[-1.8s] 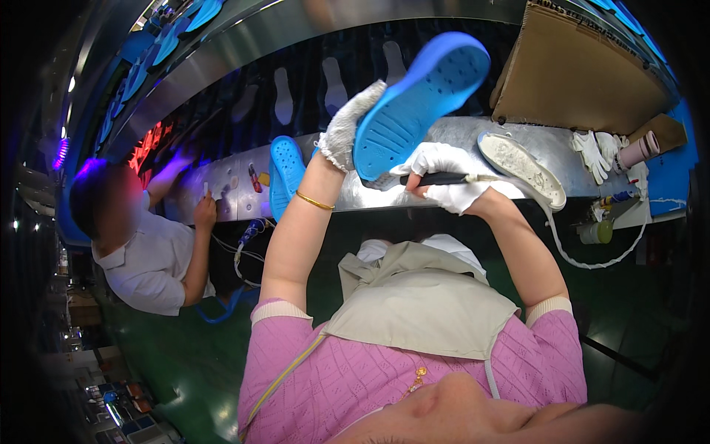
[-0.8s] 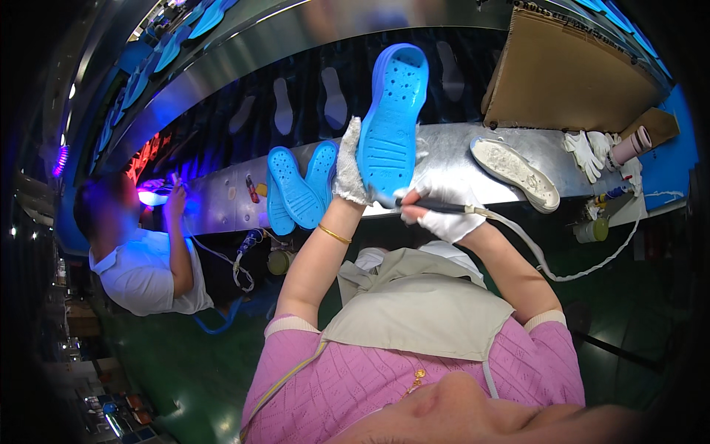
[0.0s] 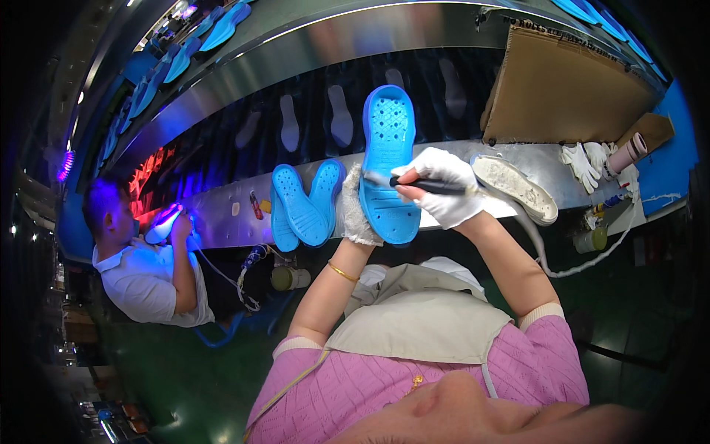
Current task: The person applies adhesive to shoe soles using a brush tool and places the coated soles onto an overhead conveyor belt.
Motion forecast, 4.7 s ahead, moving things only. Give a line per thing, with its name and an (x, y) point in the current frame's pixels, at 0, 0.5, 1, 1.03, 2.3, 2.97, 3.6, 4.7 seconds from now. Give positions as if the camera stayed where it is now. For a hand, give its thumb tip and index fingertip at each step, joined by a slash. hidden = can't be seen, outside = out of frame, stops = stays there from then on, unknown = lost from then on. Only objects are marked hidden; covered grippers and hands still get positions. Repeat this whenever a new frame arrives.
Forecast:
black-handled glue brush with hose: (422, 184) (434, 193) (473, 151) (475, 150) (431, 221) (443, 215) (418, 235) (465, 210)
blue shoe sole: (389, 163) (362, 141) outside outside hidden hidden hidden hidden
blue shoe sole: (224, 29) (224, 29) (224, 29) outside (381, 246) (387, 248) (380, 239) (368, 232)
left hand: (354, 167)/(390, 160) (319, 131)/(378, 126) (263, 13)/outside (247, 22)/(240, 5) (328, 192)/(387, 182) (343, 195)/(396, 191) (330, 191)/(386, 180) (323, 192)/(375, 179)
right hand: (408, 180)/(411, 172) (426, 196)/(429, 186) (487, 147)/(486, 146) (487, 148)/(485, 146) (425, 228)/(427, 216) (443, 222)/(442, 209) (419, 247)/(413, 234) (458, 222)/(462, 211)

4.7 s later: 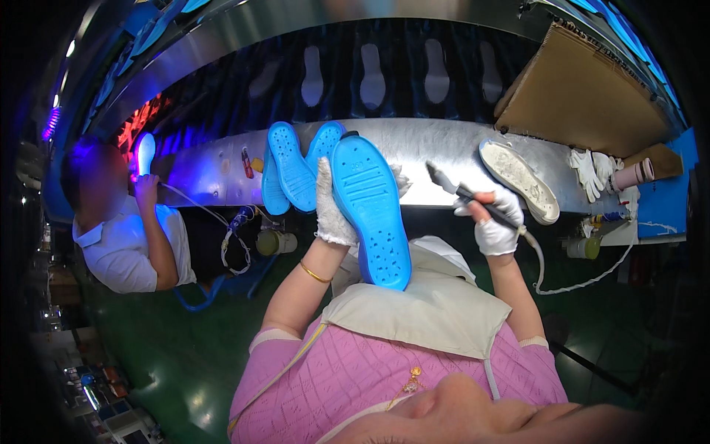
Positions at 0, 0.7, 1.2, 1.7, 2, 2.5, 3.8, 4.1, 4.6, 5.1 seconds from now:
black-handled glue brush with hose: (475, 200) (438, 181) (439, 181) (445, 163) (435, 174) (423, 205) (433, 182) (435, 196) (426, 173) (445, 153)
blue shoe sole: (372, 211) (390, 203) (388, 202) (400, 201) (400, 201) (384, 202) (337, 113) (383, 109) (402, 126) (396, 131)
left hand: (325, 161)/(383, 153) (333, 154)/(383, 144) (331, 153)/(381, 145) (351, 158)/(393, 146) (344, 157)/(385, 146) (328, 151)/(386, 144) (285, 147)/(376, 93) (330, 131)/(402, 103) (409, 95)/(411, 113) (400, 97)/(405, 112)
right hand: (465, 211)/(472, 201) (441, 182)/(438, 173) (428, 188)/(437, 176) (432, 161)/(439, 152) (414, 179)/(425, 168) (409, 214)/(414, 205) (424, 191)/(428, 182) (428, 207)/(432, 200) (421, 185)/(424, 181) (439, 168)/(444, 158)

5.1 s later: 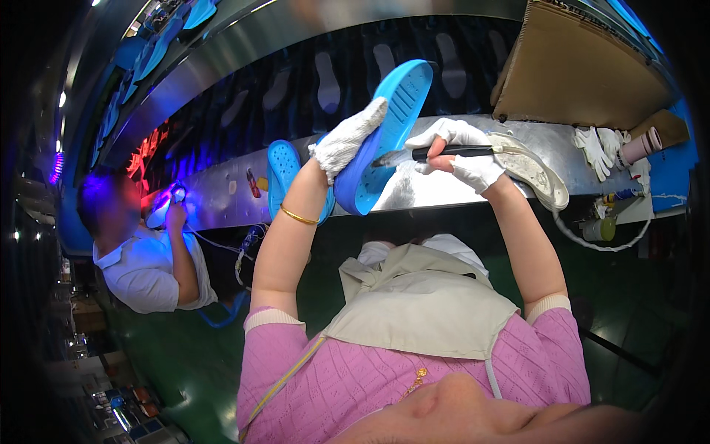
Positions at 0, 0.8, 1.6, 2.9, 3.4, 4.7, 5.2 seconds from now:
black-handled glue brush with hose: (435, 153) (448, 153) (425, 195) (423, 192) (422, 184) (459, 142) (485, 139)
blue shoe sole: (384, 138) (397, 192) (368, 166) (363, 109) (399, 110) (400, 139) (353, 69)
left hand: (382, 102)/(393, 116) (358, 162)/(400, 152) (319, 144)/(367, 127) (305, 132)/(376, 99) (342, 100)/(396, 100) (368, 116)/(410, 123) (298, 52)/(370, 55)
right hand: (431, 169)/(435, 158) (430, 159)/(439, 147) (406, 212)/(407, 198) (418, 201)/(419, 195) (415, 198)/(418, 188) (446, 146)/(452, 143) (469, 145)/(474, 142)

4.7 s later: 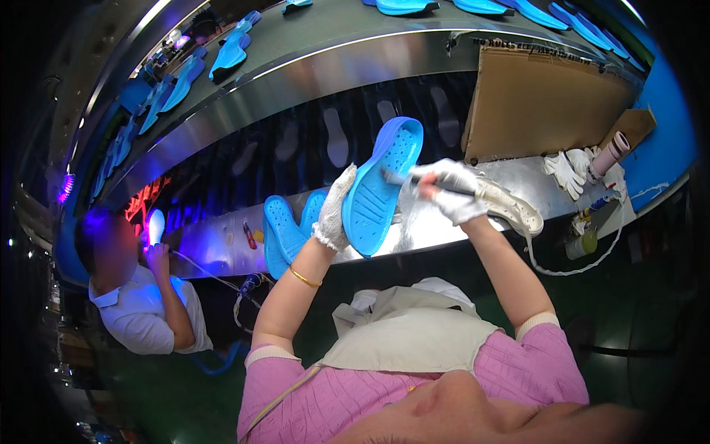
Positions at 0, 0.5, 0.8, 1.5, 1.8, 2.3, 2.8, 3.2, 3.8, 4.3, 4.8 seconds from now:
black-handled glue brush with hose: (430, 183) (449, 176) (452, 178) (437, 200) (434, 212) (411, 201) (396, 239) (417, 248) (408, 240) (408, 232) (404, 237)
blue shoe sole: (379, 185) (338, 128) (303, 17) (303, 17) (303, 17) hidden hidden hidden hidden hidden hidden
blue shoe sole: (230, 53) (230, 53) (222, 53) (198, 108) (332, 267) (382, 248) (375, 243) (374, 255) (339, 205) (334, 177) (376, 188)
left hand: (352, 168)/(388, 172) (296, 113)/(351, 115) (253, 31)/(248, 26) (110, 159)/(136, 114) (286, 173)/(296, 214) (328, 220)/(370, 202) (320, 213)/(361, 201) (325, 232)/(384, 224) (293, 217)/(355, 180) (293, 209)/(360, 161) (374, 158)/(387, 172)
right hand: (420, 188)/(425, 185) (437, 184)/(440, 180) (439, 188)/(447, 181) (428, 207)/(431, 198) (421, 217)/(428, 207) (399, 205)/(406, 194) (383, 246)/(386, 233) (408, 254)/(410, 247) (398, 244)/(397, 242) (397, 243)/(401, 236) (398, 250)/(398, 244)

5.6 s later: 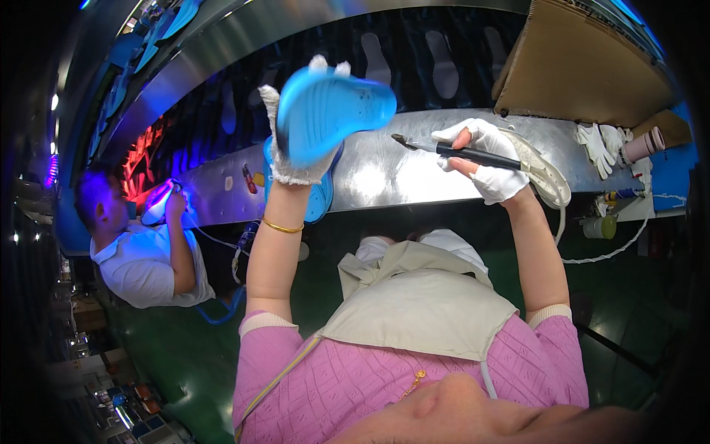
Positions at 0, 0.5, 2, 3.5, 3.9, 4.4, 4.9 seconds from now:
black-handled glue brush with hose: (460, 153) (459, 155) (430, 207) (437, 186) (457, 173) (437, 190) (427, 172)
blue shoe sole: (331, 111) (408, 185) (377, 120) (421, 143) (419, 155) (397, 110) (384, 125)
left hand: (262, 91)/(330, 64) (376, 159)/(418, 149) (332, 142)/(393, 119) (404, 106)/(419, 129) (416, 117)/(426, 140) (355, 110)/(410, 109) (341, 128)/(388, 123)
right hand: (449, 165)/(454, 155) (442, 156)/(455, 145) (415, 216)/(419, 208) (422, 204)/(426, 197) (444, 191)/(444, 181) (418, 195)/(423, 185) (407, 183)/(406, 173)

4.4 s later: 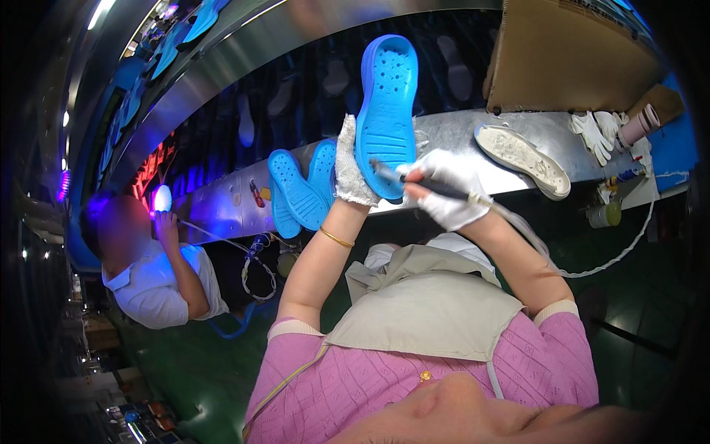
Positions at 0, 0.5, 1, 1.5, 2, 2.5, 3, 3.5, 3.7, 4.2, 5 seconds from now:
black-handled glue brush with hose: (427, 183) (417, 167) (416, 130) (458, 102) (473, 111) (461, 144) (452, 154) (417, 137) (417, 140) (405, 184) (414, 199)
blue shoe sole: (388, 117) (378, 131) (361, 135) (297, 39) outside outside outside hidden hidden hidden hidden
blue shoe sole: (203, 22) (203, 22) (203, 22) (203, 22) (203, 22) (226, 3) (324, 204) (381, 183) (388, 183) (375, 186) (351, 152)
left hand: (348, 118)/(399, 113) (337, 136)/(380, 128) (320, 134)/(367, 127) (228, 32)/(319, 15) outside (190, 49)/(186, 40) (266, 120)/(295, 127) (323, 157)/(373, 132) (331, 159)/(378, 138) (319, 157)/(373, 142) (311, 162)/(380, 136)
right hand: (410, 190)/(413, 179) (399, 179)/(398, 170) (402, 144)/(404, 130) (446, 110)/(447, 103) (459, 123)/(468, 113) (449, 153)/(455, 143) (439, 159)/(447, 149) (401, 141)/(408, 128) (400, 144)/(406, 133) (392, 194)/(394, 178) (399, 204)/(404, 197)

